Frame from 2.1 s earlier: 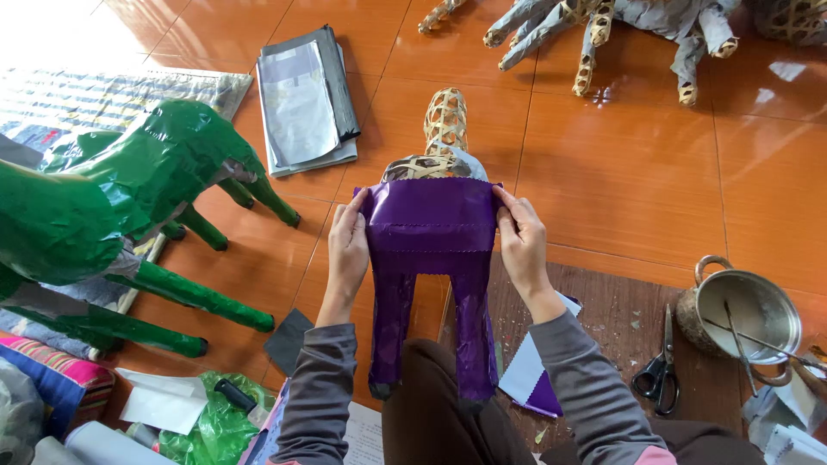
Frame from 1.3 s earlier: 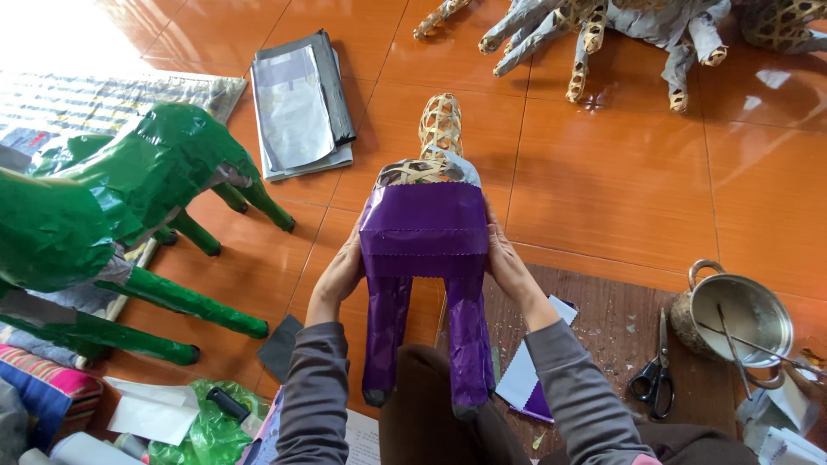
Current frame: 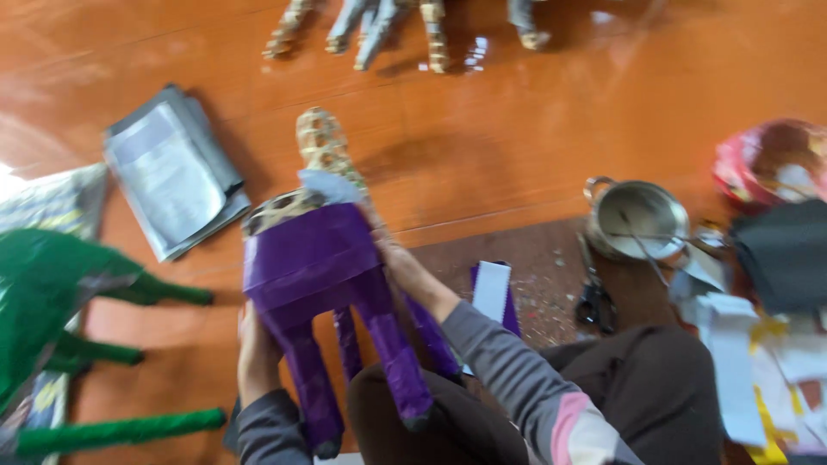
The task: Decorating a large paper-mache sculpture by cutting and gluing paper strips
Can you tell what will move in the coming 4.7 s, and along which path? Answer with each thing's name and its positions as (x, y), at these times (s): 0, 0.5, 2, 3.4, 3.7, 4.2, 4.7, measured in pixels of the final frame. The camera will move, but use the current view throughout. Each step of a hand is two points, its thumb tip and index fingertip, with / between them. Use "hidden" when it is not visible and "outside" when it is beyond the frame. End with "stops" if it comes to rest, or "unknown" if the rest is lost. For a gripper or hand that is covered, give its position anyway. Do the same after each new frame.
purple paper-mache animal with bamboo frame: (317, 258) (320, 258) (318, 257) (431, 182) (427, 189) (419, 179) (419, 179)
left hand: (252, 291)/(265, 294) (254, 293)/(267, 292) (338, 388)/(304, 347) (369, 339)/(360, 324) (421, 280)/(414, 273) (429, 307)/(422, 306) (475, 327)/(466, 326)
right hand: (378, 227)/(368, 200) (370, 235)/(360, 210) (380, 400)/(382, 324) (461, 278)/(458, 265) (466, 257)/(458, 255) (516, 321)/(514, 307) (481, 356)/(474, 342)

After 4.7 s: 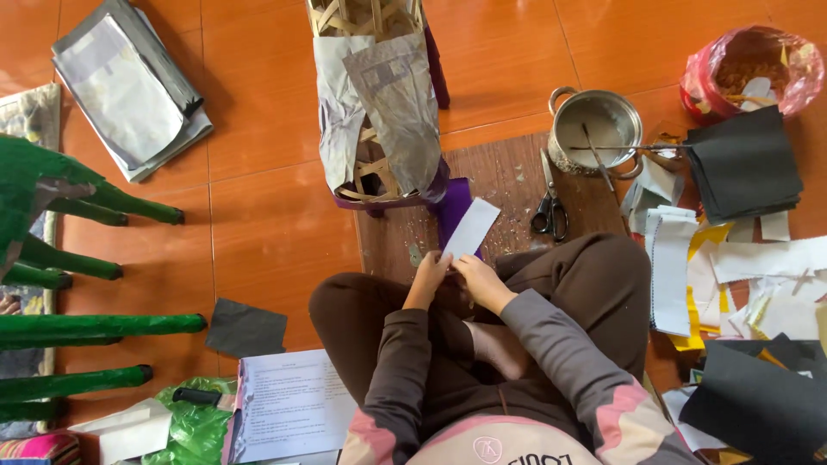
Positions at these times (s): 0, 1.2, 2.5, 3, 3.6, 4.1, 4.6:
stack of white-backed purple paper strips: (465, 226) (477, 222) (489, 243) (497, 235) (483, 237) (487, 235) (494, 237)
thin wooden glue brush: (598, 158) (598, 158) (598, 158) (598, 158) (598, 158) (598, 158) (607, 141)
left hand: (452, 252)/(444, 252) (463, 237)/(452, 231) (468, 234)/(467, 229) (490, 258)/(486, 251) (473, 256)/(463, 237) (478, 255)/(463, 236) (480, 250)/(475, 233)
right hand: (455, 278)/(450, 265) (481, 248)/(482, 223) (507, 245)/(519, 234) (509, 229)/(501, 225) (540, 213)/(537, 196) (500, 230)/(496, 226) (613, 165)/(609, 162)

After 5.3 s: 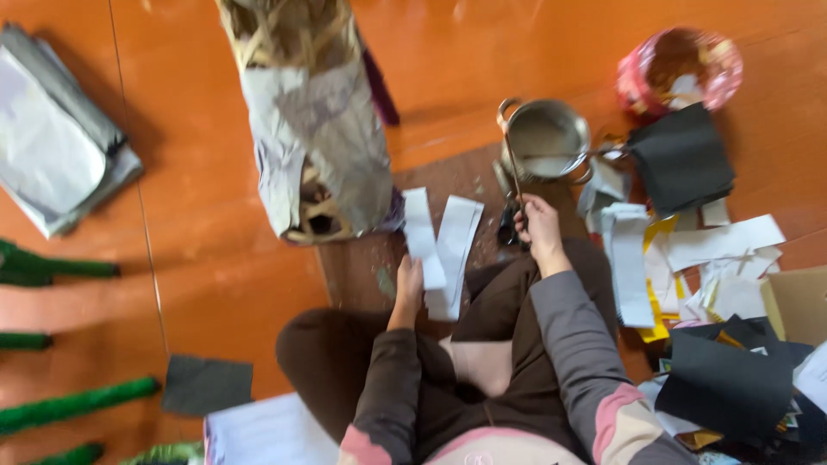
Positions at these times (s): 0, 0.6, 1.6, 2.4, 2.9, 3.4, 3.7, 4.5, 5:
thin wooden glue brush: (516, 181) (432, 223) (439, 227) (446, 214) (454, 307) (464, 301) (530, 190) (547, 172) (547, 172)
white-backed purple paper strip: (423, 238) (425, 242) (422, 243) (422, 241) (424, 235) (425, 240) (426, 235) (411, 279) (316, 255)
left hand: (419, 257)/(413, 255) (425, 270)/(424, 263) (419, 268)/(421, 266) (416, 265)/(415, 266) (421, 261)/(416, 260) (420, 265)/(423, 261) (424, 263)/(429, 256) (424, 292)/(409, 258) (233, 276)/(258, 266)
right hand: (528, 203)/(517, 197) (454, 246)/(440, 227) (461, 256)/(447, 240) (464, 248)/(457, 226) (481, 337)/(476, 326) (491, 335)/(485, 321) (545, 231)/(543, 231) (420, 285)/(413, 287) (401, 216)/(387, 222)

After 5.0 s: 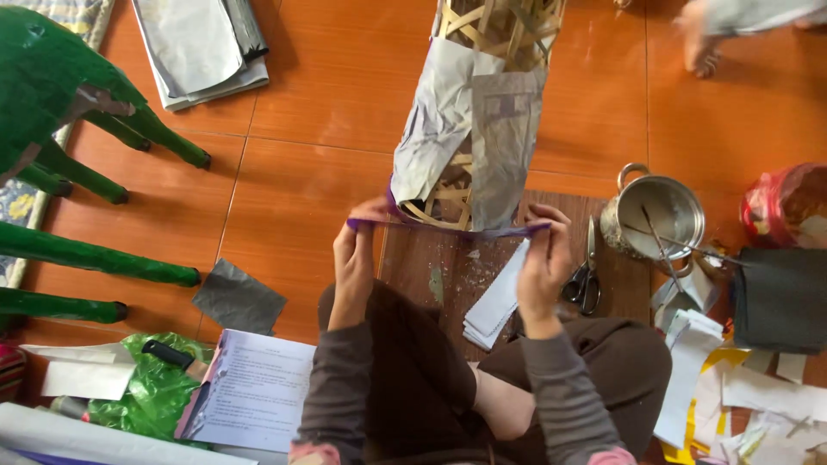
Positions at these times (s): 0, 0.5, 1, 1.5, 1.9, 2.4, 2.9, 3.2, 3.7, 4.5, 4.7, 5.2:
purple paper-mache animal with bamboo frame: (476, 110) (473, 114) (479, 101) (487, 100) (488, 84) (503, 71) (505, 74) (502, 69) (502, 51) (498, 69) (500, 66) (482, 65)
thin wooden glue brush: (660, 248) (660, 248) (660, 248) (660, 248) (660, 248) (660, 248) (660, 235) (665, 242) (657, 199) (593, 220) (605, 229) (673, 239)
left hand: (364, 214)/(388, 215) (377, 172)/(388, 170) (394, 159)/(402, 134) (398, 160)/(409, 139) (390, 142)/(397, 128) (392, 144)/(391, 119) (384, 142)/(382, 120) (511, 107)/(466, 74) (461, 123)/(472, 115) (472, 127)/(473, 98) (463, 134)/(473, 89) (457, 96)/(446, 93)
right hand: (543, 229)/(525, 228) (529, 203)/(513, 205) (527, 193)/(502, 168) (537, 193)/(511, 162) (557, 156)/(537, 131) (538, 171)/(552, 122) (650, 259)/(668, 251) (658, 266)/(652, 264) (663, 265)/(655, 241) (622, 256)/(603, 235) (622, 250)/(602, 231) (664, 265)/(668, 254)

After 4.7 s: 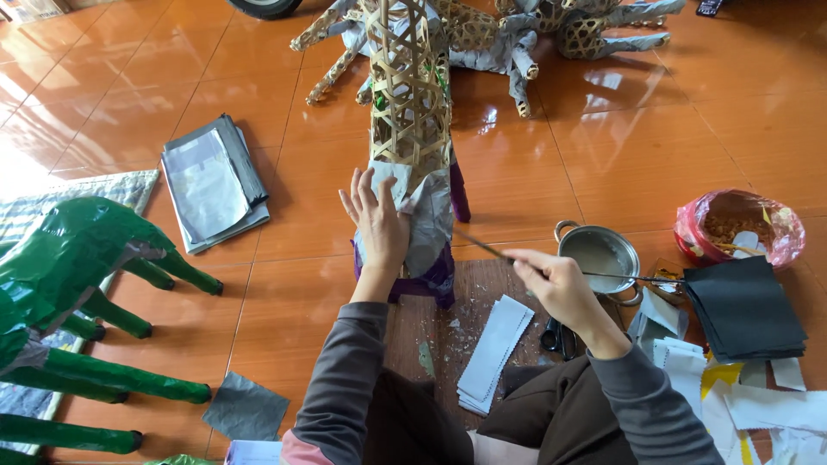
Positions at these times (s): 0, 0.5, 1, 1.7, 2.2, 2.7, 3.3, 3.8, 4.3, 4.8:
purple paper-mache animal with bamboo frame: (413, 168) (413, 170) (418, 169) (412, 226) (415, 168) stops
thin wooden glue brush: (494, 252) (595, 265) (600, 289) (592, 285) (589, 283) (591, 270) (573, 282) (577, 281) (578, 275) (554, 279)
left hand: (400, 216)/(392, 183) (396, 194)/(387, 193) (403, 190)/(367, 181) (382, 193)/(363, 179) (402, 324)/(397, 316) (481, 383)/(460, 356) (468, 368)/(461, 352) (465, 364)/(462, 346) (472, 363)/(469, 355) (471, 357)/(466, 351)
right hand: (518, 267)/(502, 257) (598, 289)/(601, 280) (590, 311)/(599, 298) (582, 309)/(608, 298) (596, 327)/(609, 300) (585, 292)/(592, 283) (568, 311)/(572, 301) (580, 309)/(573, 299) (583, 309)/(575, 298) (564, 313)/(557, 303)

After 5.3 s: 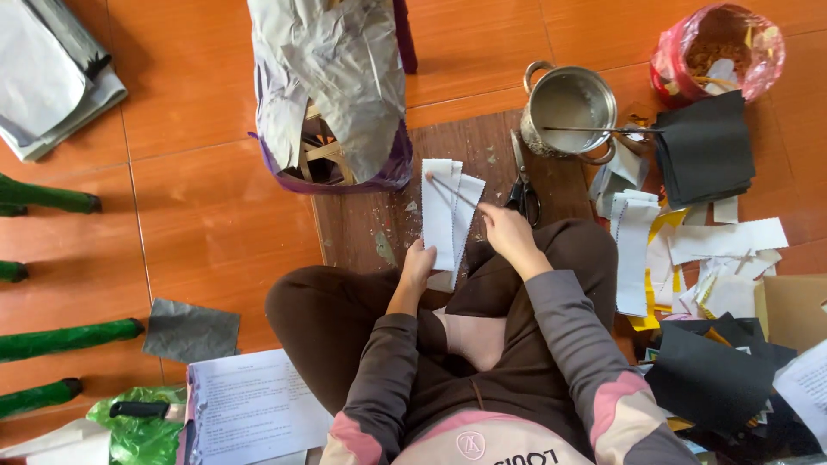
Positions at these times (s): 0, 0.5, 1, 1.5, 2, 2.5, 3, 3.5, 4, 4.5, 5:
thin wooden glue brush: (459, 195) (478, 193) (475, 184) (473, 176) (531, 124) (550, 136) (490, 244) (482, 266) (493, 283) (542, 162) (588, 138)
right hand: (485, 218)/(476, 208) (508, 200)/(496, 194) (511, 202)/(498, 201) (496, 187)/(482, 183) (557, 163)/(550, 154) (560, 174)/(556, 171) (521, 253)/(508, 254) (508, 300)/(498, 279) (522, 315)/(506, 306) (546, 178)/(549, 170) (456, 252)/(455, 256)

